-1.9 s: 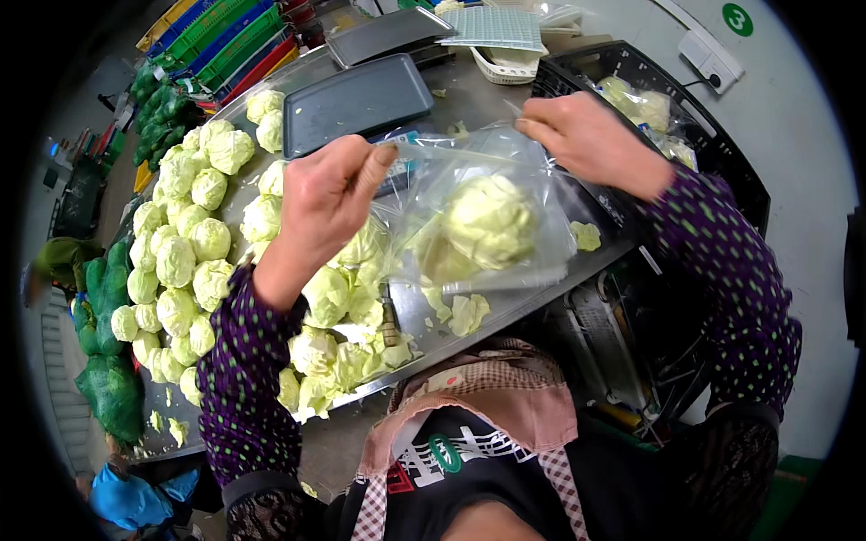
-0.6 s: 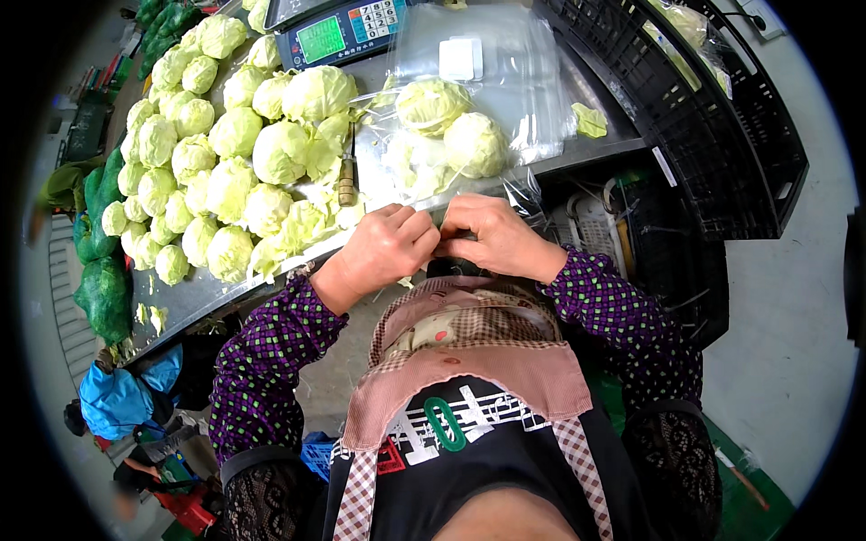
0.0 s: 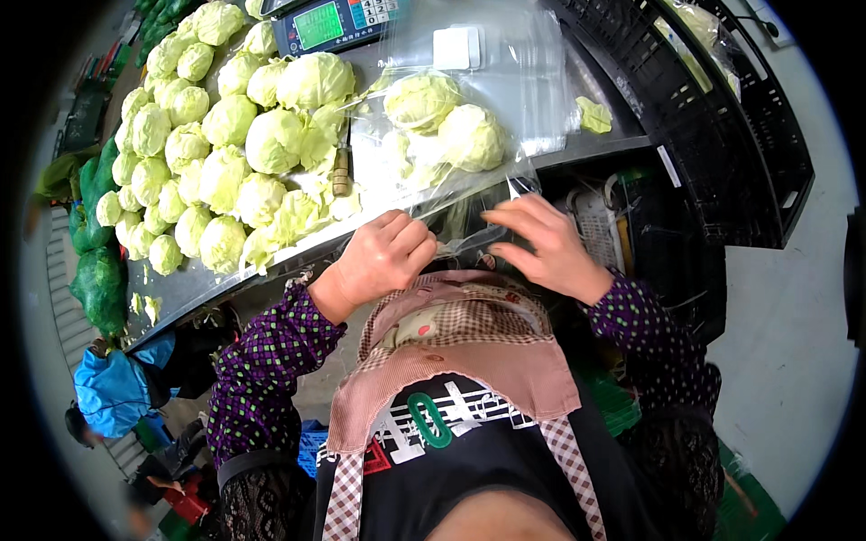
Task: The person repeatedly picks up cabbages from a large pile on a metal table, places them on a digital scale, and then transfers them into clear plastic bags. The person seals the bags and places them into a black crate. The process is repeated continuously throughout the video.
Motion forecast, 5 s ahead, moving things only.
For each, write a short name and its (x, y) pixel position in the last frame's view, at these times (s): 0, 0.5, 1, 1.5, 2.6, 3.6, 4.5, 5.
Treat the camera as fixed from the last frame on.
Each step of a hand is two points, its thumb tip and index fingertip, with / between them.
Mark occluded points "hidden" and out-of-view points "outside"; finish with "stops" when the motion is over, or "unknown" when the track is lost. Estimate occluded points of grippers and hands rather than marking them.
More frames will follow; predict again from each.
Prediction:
clear plastic bag with two cabbages: (445, 142) (443, 137) (438, 134) (421, 147) (410, 135) hidden hidden hidden
pale green cabbage: (192, 230) (192, 230) (192, 230) (192, 230) (192, 230) (192, 230) (177, 203) outside
left hand: (419, 256)/(418, 249) (415, 249)/(415, 244) (425, 266)/(425, 257) (380, 194)/(359, 216) (413, 182)/(438, 136) (611, 145)/(601, 125) (177, 195)/(174, 206) outside
right hand: (499, 248)/(495, 218) (563, 306)/(558, 296) (526, 178)/(515, 176) (512, 166)/(510, 166) (434, 187)/(468, 126) (667, 188)/(688, 166) (508, 147)/(503, 114) (458, 150)/(444, 127)

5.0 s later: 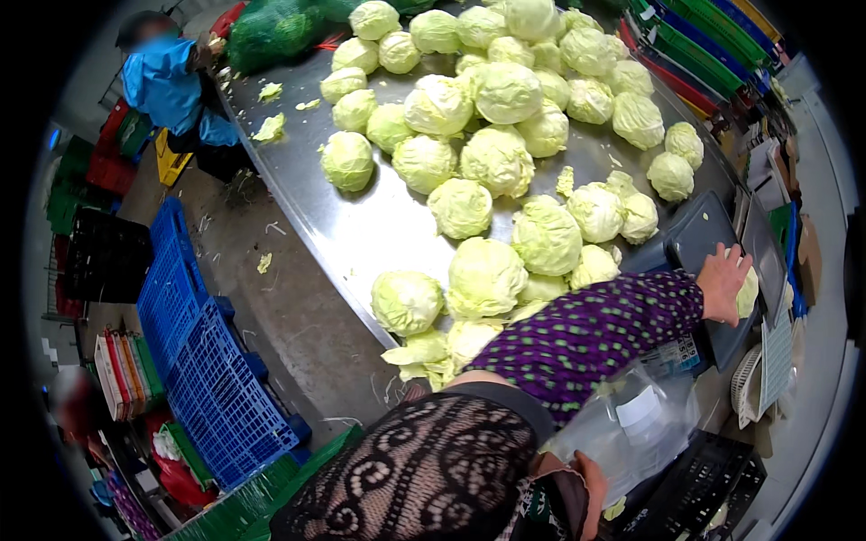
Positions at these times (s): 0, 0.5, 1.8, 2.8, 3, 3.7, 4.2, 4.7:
clear plastic bag: hidden hidden (656, 443) (633, 431) (638, 412) (641, 461) (662, 485) (631, 440)
pale green cabbage: (741, 291) (733, 288) (733, 288) (733, 288) (733, 288) (733, 288) (733, 288) (700, 231)
pale green cabbage: (460, 208) (479, 203) (625, 489) (580, 480) (583, 481) (610, 491) (662, 499) (624, 437)
left hand: (730, 320)/(744, 257) (498, 205)/(470, 162) (648, 414)/(682, 383) (581, 450)/(589, 450) (586, 425)/(599, 423) (598, 478)/(648, 468) (635, 501)/(699, 474) (617, 488)/(674, 446)
right hand: (566, 474)/(578, 455) (542, 465)/(554, 452) (656, 514)/(656, 465) (607, 484)/(601, 460) (610, 489)/(603, 465) (635, 497)/(637, 469) (651, 510)/(688, 483) (674, 239)/(709, 203)

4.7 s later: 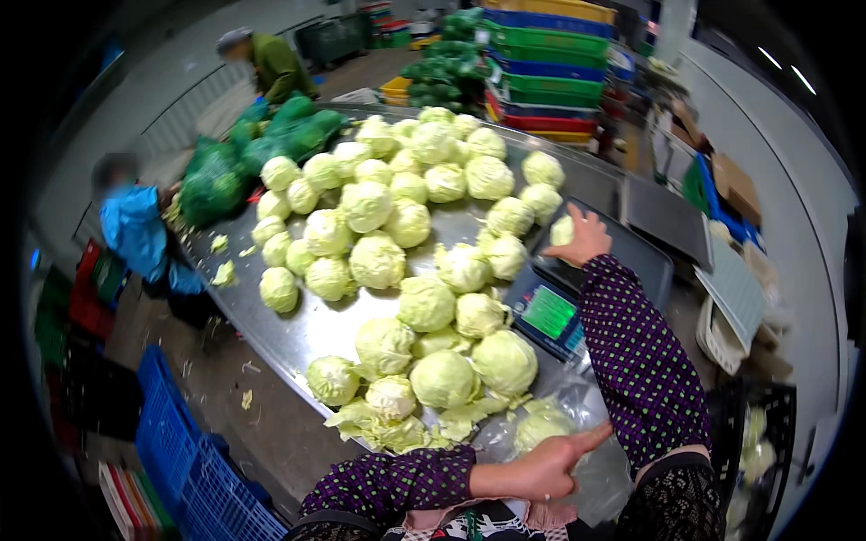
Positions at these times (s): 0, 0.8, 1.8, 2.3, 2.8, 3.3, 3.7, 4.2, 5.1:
clear plastic bag: (558, 433) (573, 445) (567, 480) (581, 470) (526, 490) (528, 489) (532, 488) (527, 489) (528, 476)
pale green cabbage: (566, 234) (589, 468) (543, 483) (588, 467) (532, 496) (532, 494) stops
pale green cabbage: (541, 430) (547, 442) (540, 466) (576, 438) (543, 457) (541, 456) (542, 457) (537, 457) (540, 448)
left hand: (563, 482)/(612, 421) (560, 489)/(613, 441) (508, 469)/(519, 453) (518, 474)/(522, 471) (463, 524)/(467, 523) (463, 519)/(479, 520) (466, 523)/(465, 522) (473, 527)/(466, 525) (460, 524)/(465, 523)
right hand: (548, 254)/(571, 207) (603, 467)/(620, 448) (635, 465)/(641, 460) (616, 507)/(621, 509) outside (495, 538)/(500, 539) (474, 537)/(483, 536) outside (550, 533)/(549, 533)

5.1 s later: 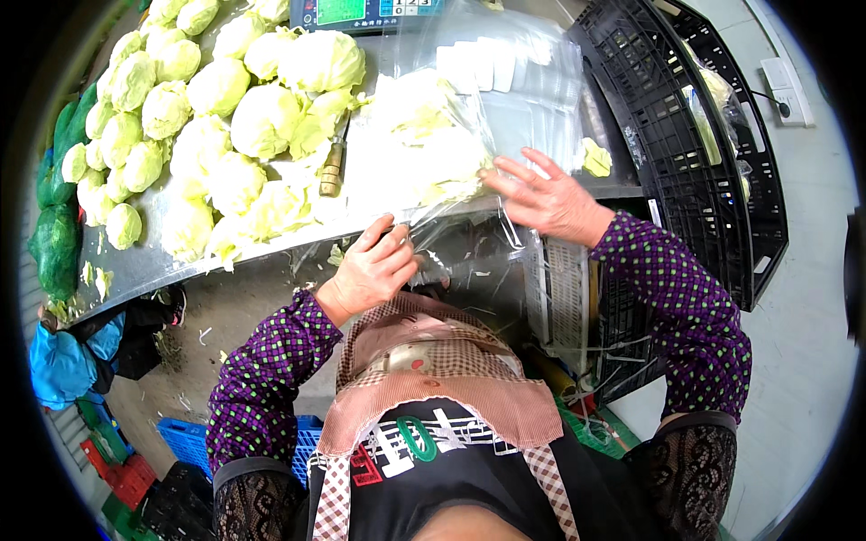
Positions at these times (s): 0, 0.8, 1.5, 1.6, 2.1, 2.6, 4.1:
clear plastic bag: (430, 151) (425, 165) (457, 110) (615, 86) (719, 189) hidden hidden
pale green cabbage: (447, 165) (434, 194) hidden hidden hidden hidden hidden
pale green cabbage: (413, 108) (410, 127) hidden hidden hidden hidden hidden
left hand: (407, 266)/(408, 259) (344, 187)/(359, 212) (419, 137)/(419, 107) (516, 137)/(529, 107) (596, 190)/(592, 175) (232, 121)/(206, 127) (169, 81)/(137, 89)
right hand: (517, 208)/(516, 208) (515, 166)/(520, 189) (461, 178)/(537, 64) (593, 153)/(642, 70) (726, 190)/(725, 179) (737, 115)/(741, 119) (677, 116)/(717, 114)

